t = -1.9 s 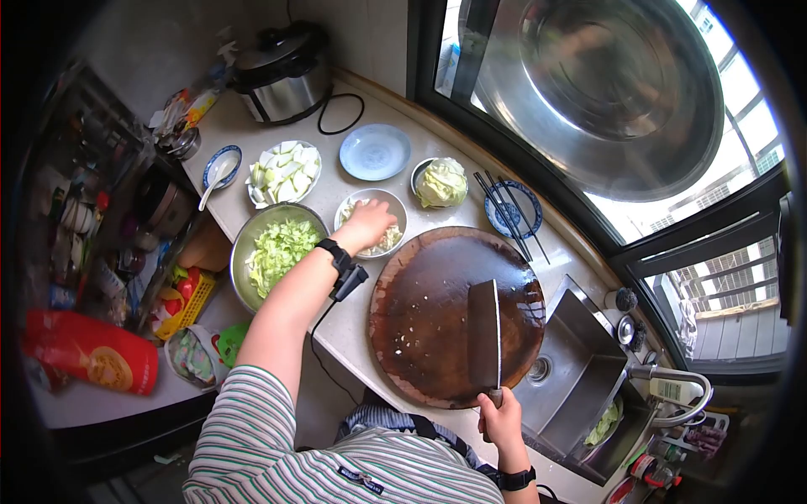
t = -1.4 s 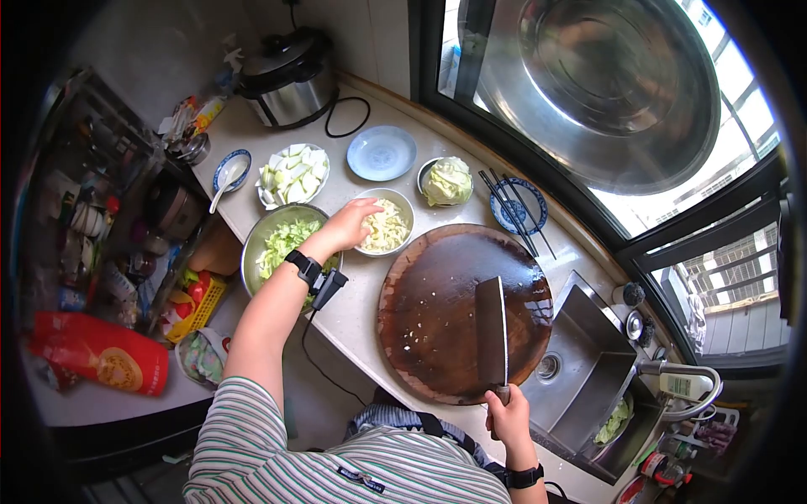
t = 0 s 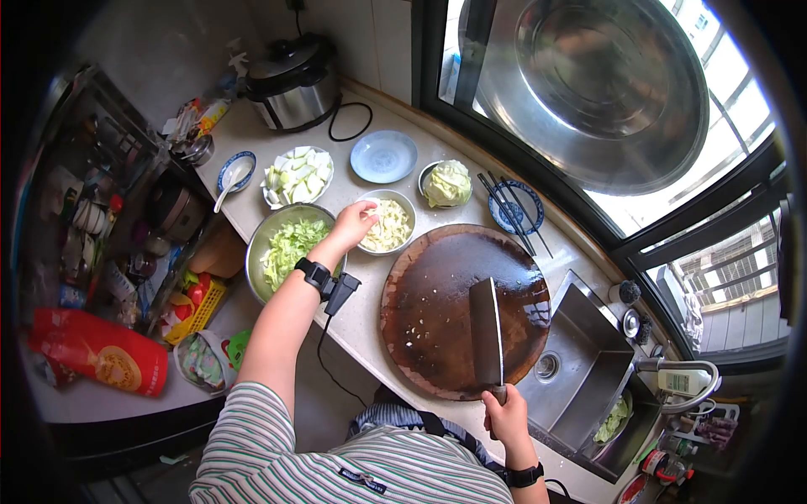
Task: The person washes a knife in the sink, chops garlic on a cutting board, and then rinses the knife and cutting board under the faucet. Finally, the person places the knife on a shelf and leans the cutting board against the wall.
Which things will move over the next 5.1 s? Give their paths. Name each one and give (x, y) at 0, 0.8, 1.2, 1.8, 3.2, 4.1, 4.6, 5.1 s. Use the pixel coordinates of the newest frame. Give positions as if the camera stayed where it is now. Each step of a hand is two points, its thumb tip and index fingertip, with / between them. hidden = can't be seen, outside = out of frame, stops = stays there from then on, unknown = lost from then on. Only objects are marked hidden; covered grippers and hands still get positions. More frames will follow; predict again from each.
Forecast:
pale garlic piece: hidden hidden hidden hidden hidden hidden (376, 211) (418, 303)
left hand: (376, 217)/(373, 205) (386, 216)/(395, 211) (365, 213)/(360, 202) (382, 223)/(378, 202) (373, 204)/(383, 197) (392, 225)/(381, 226) (377, 211)/(374, 210) (409, 309)/(410, 303)

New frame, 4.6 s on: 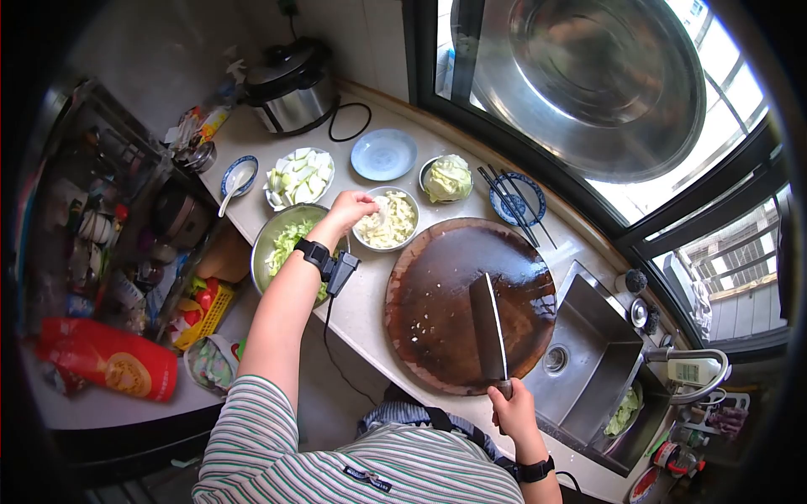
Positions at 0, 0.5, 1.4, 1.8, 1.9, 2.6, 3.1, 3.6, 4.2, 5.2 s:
steel cleaver with dark handle: (488, 329) (483, 332) (439, 336) (432, 333) (433, 330) (434, 340) (443, 329) (496, 328) (500, 329) (505, 325)
pale garlic piece: (377, 208) (421, 297) (426, 328) (429, 331) (427, 330) (431, 326) (423, 327) (413, 297) (399, 259) hidden
left hand: (377, 208)/(376, 207) (412, 304)/(413, 297) (421, 334)/(419, 332) (420, 335)/(420, 334) (420, 335)/(419, 334) (422, 346)/(424, 342) (424, 344)/(424, 341) (436, 337)/(449, 334) (396, 249)/(396, 242) (385, 228)/(396, 204)
right hand: (490, 389)/(497, 395) (485, 394)/(492, 399) (456, 391)/(472, 392) (457, 384)/(474, 382) (458, 381)/(473, 379) (456, 394)/(472, 393) (456, 386)/(467, 388) (493, 391)/(499, 396) (497, 389)/(502, 396) (501, 382)/(507, 390)

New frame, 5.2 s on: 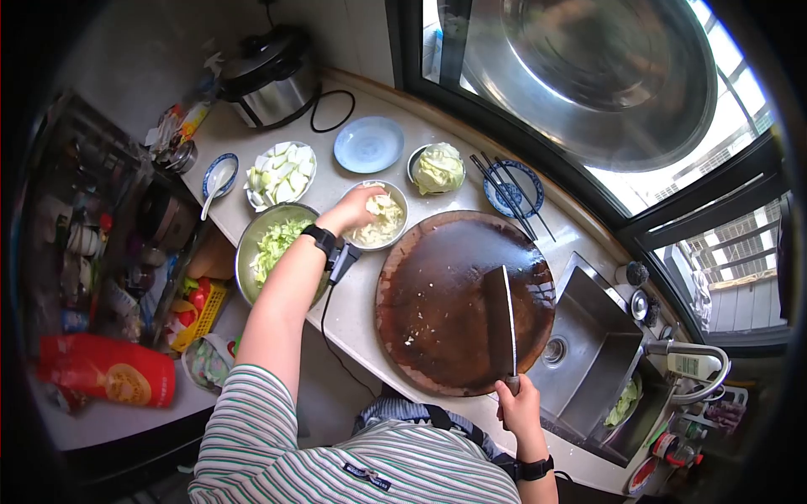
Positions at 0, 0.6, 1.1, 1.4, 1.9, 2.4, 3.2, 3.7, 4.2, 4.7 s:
steel cleaver with dark handle: (502, 323) (495, 321) (492, 321) (493, 322) (495, 321) (491, 323) (451, 348) (448, 343) (442, 345) (439, 347)
pale garlic piece: hidden hidden hidden hidden hidden (357, 193) (426, 317) stops
left hand: (373, 220)/(384, 193) (367, 217)/(381, 192) (374, 233)/(375, 223) (370, 222)/(373, 214) (382, 210)/(373, 205) (355, 199)/(351, 195) (417, 314)/(412, 315) unknown
right hand: (498, 383)/(505, 391) (494, 382)/(501, 389) (491, 382)/(500, 389) (493, 383)/(500, 390) (494, 384)/(501, 391) (493, 386)/(501, 392) (463, 409)/(476, 410) (457, 402)/(471, 404) (464, 404)/(479, 405) (465, 403)/(480, 403)

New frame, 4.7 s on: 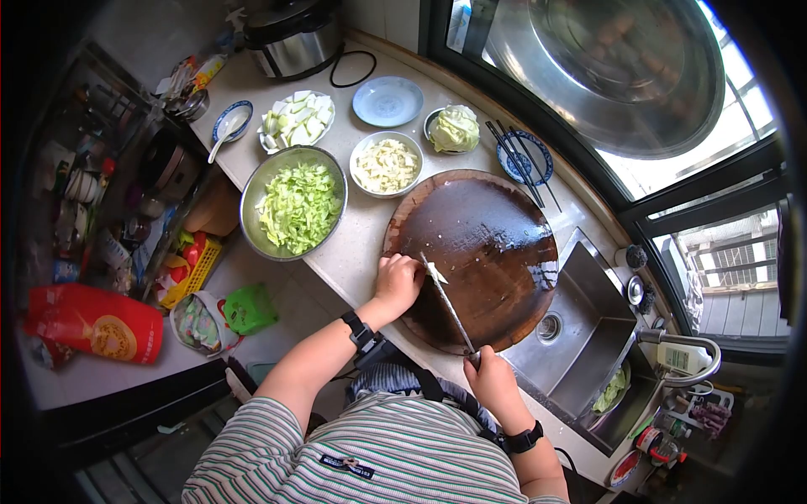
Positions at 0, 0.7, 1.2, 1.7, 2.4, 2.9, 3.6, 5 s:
steel cleaver with dark handle: (445, 302) (500, 291) (498, 291) (498, 281) (500, 280) (495, 283) (496, 283) (483, 293)
left hand: (421, 271)/(420, 272) (435, 285)/(452, 280) (436, 283)/(439, 280) (385, 172)/(386, 155) (379, 158)/(389, 144) (368, 162)/(378, 142) (396, 158)/(398, 152) (387, 143)/(388, 142)
right hand: (467, 363)/(482, 364) (501, 361)/(506, 369) (498, 356)/(504, 365) (498, 342)/(505, 352) (501, 341)/(508, 349) (497, 344)/(505, 352) (499, 347)/(506, 354) (488, 358)/(498, 366)

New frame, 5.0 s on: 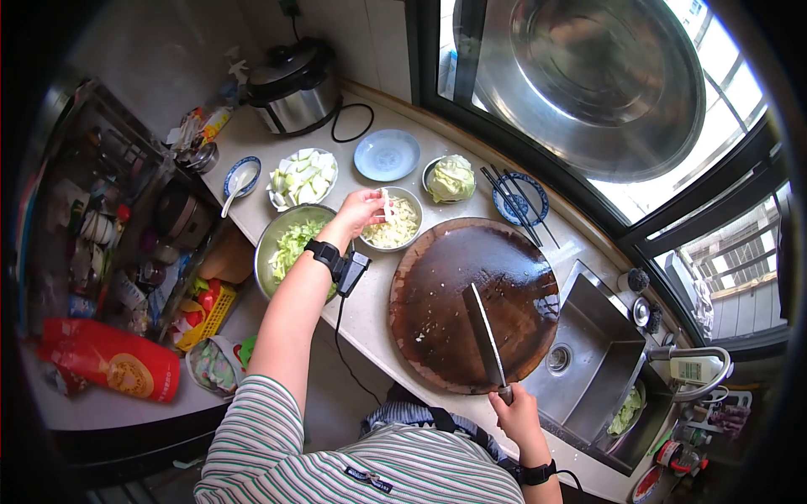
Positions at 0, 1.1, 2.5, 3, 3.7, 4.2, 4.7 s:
steel cleaver with dark handle: (484, 335) (477, 338) (432, 335) (446, 322) (494, 330) (500, 326) (501, 324)
pale garlic piece: (386, 202) (437, 325) (431, 325) (423, 322) hidden hidden hidden
left hand: (387, 200)/(388, 198) (432, 324)/(436, 321) (409, 328)/(414, 323) (413, 326)/(417, 321) (439, 335)/(443, 332) (415, 265)/(418, 263) (394, 241)/(397, 204)
right hand: (492, 395)/(502, 402) (486, 397)/(495, 403) (455, 390)/(470, 390) (458, 374)/(467, 383) (496, 389)/(501, 397) (499, 382)/(504, 392) unknown

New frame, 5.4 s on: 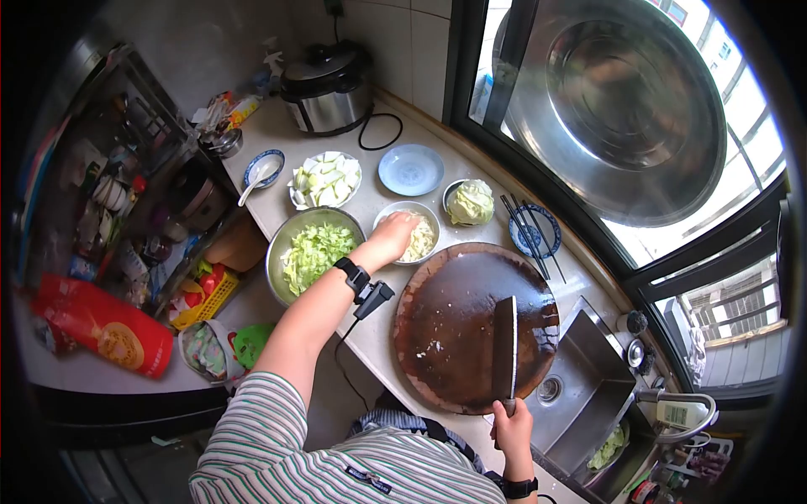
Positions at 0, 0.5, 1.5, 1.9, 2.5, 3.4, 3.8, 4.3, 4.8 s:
round wooden cutting board: (475, 328) (475, 328) (475, 328) (475, 328) (475, 328) (475, 328) (475, 328) (474, 327) (480, 351)
left hand: (407, 240)/(416, 221) (410, 269)/(413, 261) (608, 413)/(606, 417) (609, 413)/(603, 415) (610, 414)/(610, 414) (577, 423)/(576, 421) (441, 375)/(442, 372) (403, 305)/(392, 294) (404, 336)/(414, 331)
right hand: (497, 404)/(501, 412) (494, 400)/(506, 398) (670, 462)/(676, 455) (660, 400)/(664, 386) (666, 399)/(670, 389) (596, 417)/(589, 415) (521, 428)/(534, 409) (511, 412)/(523, 407) (523, 425)/(534, 418)

